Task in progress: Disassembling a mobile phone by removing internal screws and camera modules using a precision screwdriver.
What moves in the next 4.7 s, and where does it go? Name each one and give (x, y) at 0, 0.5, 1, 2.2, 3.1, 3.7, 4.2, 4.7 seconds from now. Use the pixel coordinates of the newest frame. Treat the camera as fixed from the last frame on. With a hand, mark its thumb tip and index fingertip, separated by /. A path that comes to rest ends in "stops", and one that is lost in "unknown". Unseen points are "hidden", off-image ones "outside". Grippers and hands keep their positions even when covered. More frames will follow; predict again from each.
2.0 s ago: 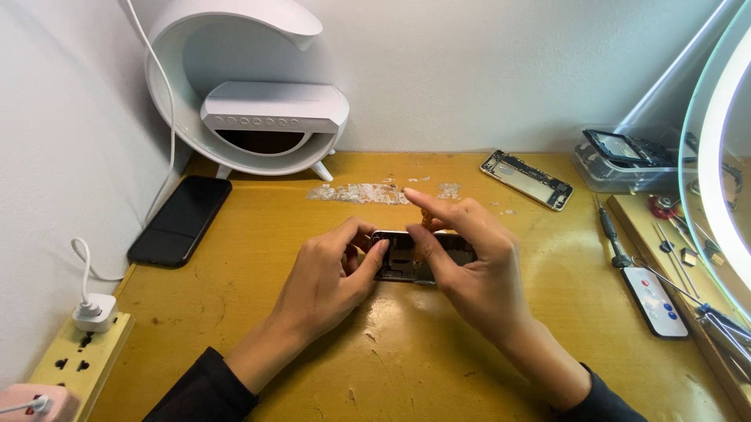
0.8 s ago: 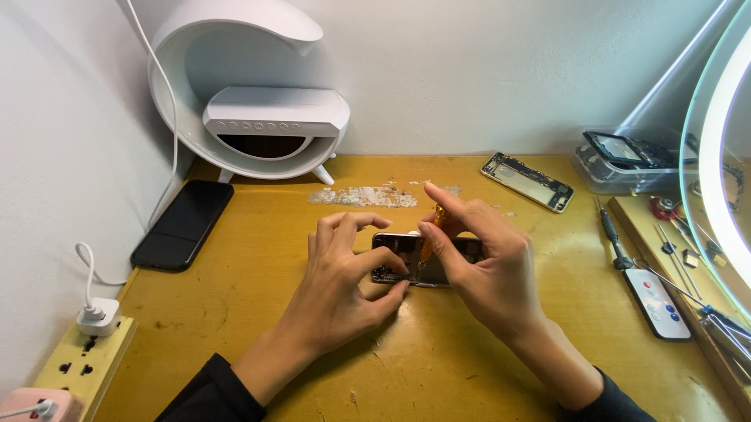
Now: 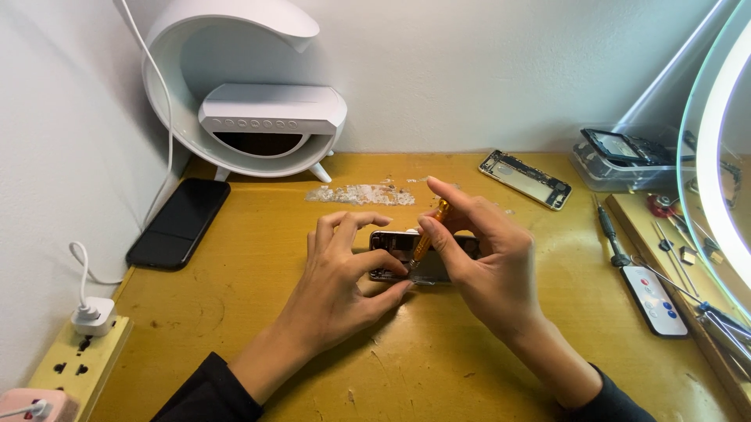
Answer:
orange precision screwdriver: (427, 236) (486, 199) (410, 239) (410, 237) (391, 227) stops
left hand: (409, 291)/(402, 277) (406, 280)/(399, 269) (377, 236)/(374, 234) (382, 244)/(377, 242) (376, 243)/(379, 238) stops
right hand: (425, 224)/(430, 183) (496, 176)/(515, 136) (406, 235)/(410, 193) (407, 229)/(411, 192) (376, 224)/(375, 185) (386, 222)/(378, 182) stops

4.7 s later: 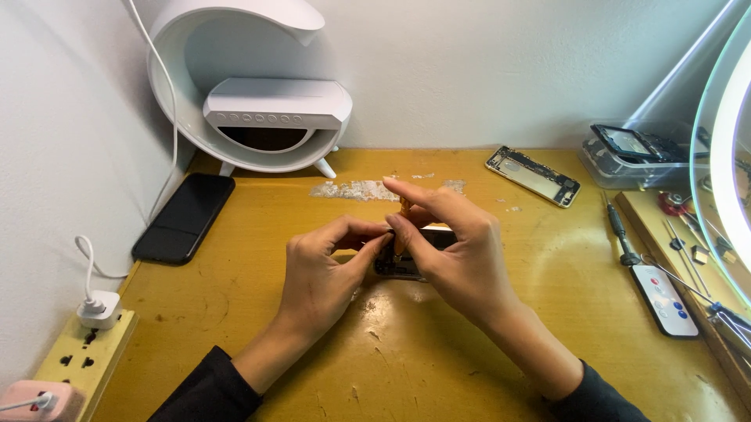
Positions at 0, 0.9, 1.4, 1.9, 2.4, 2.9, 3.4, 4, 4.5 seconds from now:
opened phone chassis with silver interior: (428, 253) (429, 253) (431, 254) (430, 254) (395, 201) (378, 207) (402, 246) stops
orange precision screwdriver: (402, 225) (411, 225) (441, 208) (445, 208) (549, 206) (515, 176) (569, 174) (446, 213) (457, 210)
small white plastic stand: hidden hidden (431, 228) (431, 228) (431, 228) (471, 211) (525, 203) stops
left hand: (386, 240)/(387, 233) (389, 240)/(389, 236) (404, 263)/(402, 253) (402, 256)/(400, 255) (358, 212)/(355, 207) (340, 204)/(338, 198) (376, 236)/(375, 239) (383, 252)/(382, 248) (378, 282)/(382, 270)
right hand: (391, 221)/(387, 182) (401, 217)/(405, 174) (436, 193)/(450, 154) (451, 182)/(462, 147) (552, 156)/(530, 137) (475, 225)/(474, 201) (519, 206)/(531, 190) (417, 276)/(414, 245) (435, 251)/(427, 242)

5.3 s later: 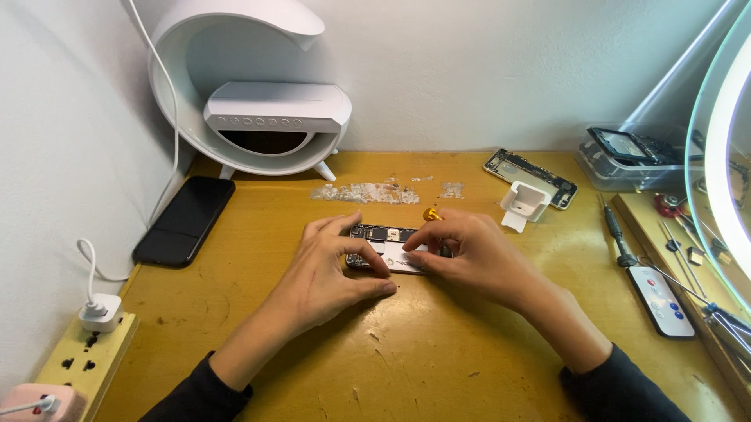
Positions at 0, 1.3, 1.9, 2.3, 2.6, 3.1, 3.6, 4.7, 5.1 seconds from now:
opened phone chassis with silver interior: (398, 250) (401, 250) (401, 248) (401, 248) (401, 248) (408, 249) (400, 246) (438, 256) (441, 257)
orange precision screwdriver: (432, 216) (453, 209) (490, 245) (502, 228) (509, 219) (479, 194) (493, 189) (427, 231) (423, 234)
left hand: (390, 292)/(386, 273) (406, 258)/(400, 256) (485, 319)/(462, 307) (483, 318)/(473, 298) (478, 327)/(464, 315) (403, 281)/(394, 237) (368, 261)/(362, 186) (395, 263)/(395, 200) (402, 264)/(396, 208)
right hand: (411, 259)/(406, 252) (428, 261)/(437, 254) (480, 308)/(490, 310) (479, 282)/(489, 292) (485, 247)/(465, 244) (468, 191)/(495, 127) (484, 181)/(537, 131) (412, 238)/(423, 196) (406, 243)/(418, 201)

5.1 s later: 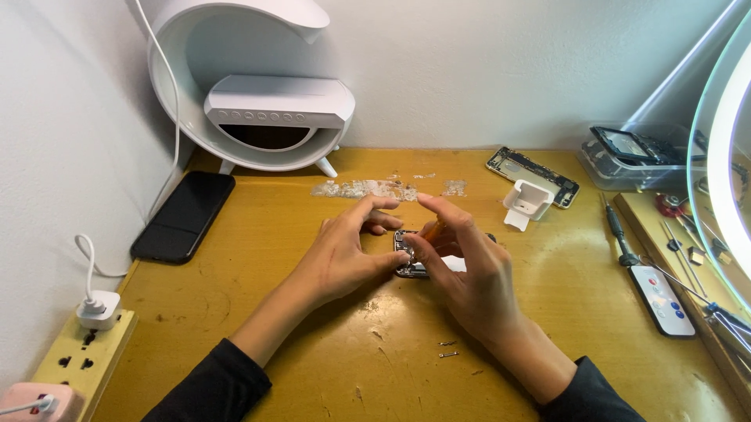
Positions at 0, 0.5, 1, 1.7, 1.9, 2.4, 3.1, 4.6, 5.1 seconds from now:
left hand: (405, 263)/(399, 206) (404, 254)/(400, 209) (403, 261)/(397, 214) (406, 288)/(407, 212) (406, 286)/(415, 218) (396, 280)/(405, 209) (406, 270)/(401, 265) (405, 271)/(389, 238) (413, 274)/(408, 234)
right hand: (411, 242)/(424, 200) (405, 253)/(411, 203) (403, 243)/(412, 199) (405, 244)/(411, 198) (416, 238)/(410, 193) (399, 243)/(403, 195) (419, 234)/(444, 176) (406, 242)/(419, 194) (411, 239)/(409, 193)

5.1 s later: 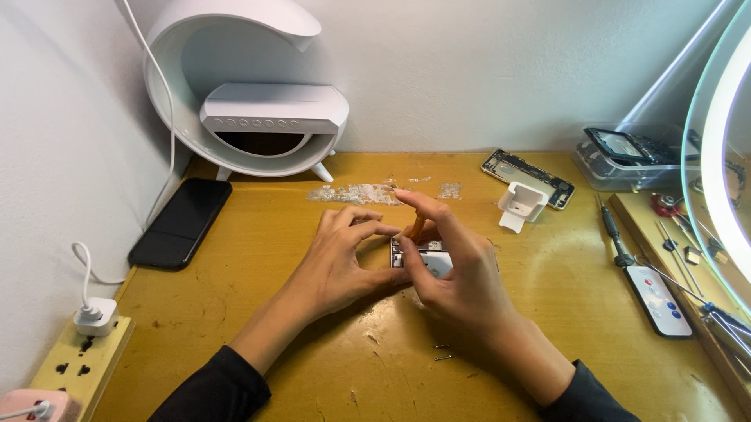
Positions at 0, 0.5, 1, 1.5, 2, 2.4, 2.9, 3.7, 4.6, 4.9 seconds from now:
orange precision screwdriver: (417, 230) (410, 236) (413, 230) (411, 231) (429, 225) (422, 229) (420, 233) (417, 237) (411, 243) (409, 245)
left hand: (407, 276)/(402, 237) (407, 277)/(400, 239) (409, 278)/(401, 235) (403, 289)/(399, 240) (395, 271)/(390, 268) (388, 272)/(384, 265) (371, 255)/(384, 240) (387, 251)/(384, 239) (392, 261)/(388, 234) (393, 258)/(395, 239)
right hand: (402, 241)/(399, 195) (389, 247)/(391, 198) (398, 238)/(395, 195) (396, 243)/(397, 191) (413, 230)/(436, 176) (400, 244)/(417, 187) (398, 245)/(411, 192) (396, 246)/(406, 201) (392, 246)/(391, 212) (392, 249)/(387, 215)

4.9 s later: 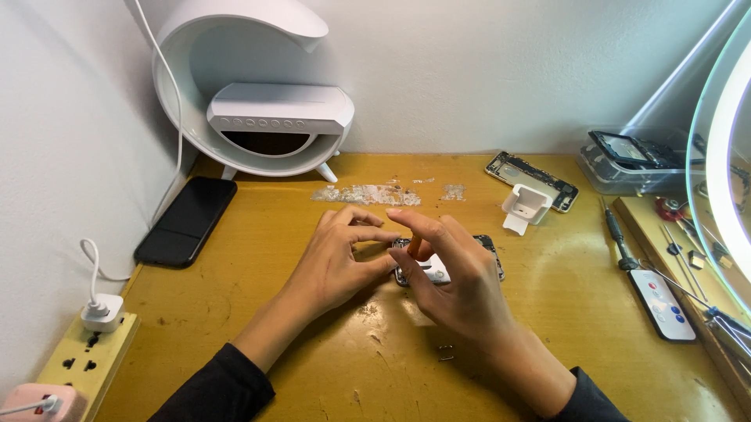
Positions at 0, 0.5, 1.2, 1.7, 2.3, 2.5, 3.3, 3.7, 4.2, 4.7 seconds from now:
orange precision screwdriver: (414, 246) (405, 251) (412, 246) (417, 240) (433, 230) (426, 235) (409, 243) (412, 239) (416, 238) (429, 230)
left hand: (398, 259)/(399, 241) (397, 261)/(401, 245) (398, 256)/(403, 239) (400, 255)/(405, 234) (392, 274)/(388, 268) (392, 278)/(388, 271) (384, 262)/(391, 239) (381, 265)/(397, 242) (377, 273)/(397, 258) (395, 278)/(391, 274)
right hand: (397, 250)/(393, 217) (386, 262)/(387, 216) (392, 256)/(396, 211) (402, 248)/(406, 199) (415, 239)/(437, 183) (406, 246)/(423, 192) (395, 251)/(391, 210) (402, 247)/(394, 203) (391, 249)/(399, 198) (407, 241)/(430, 185)

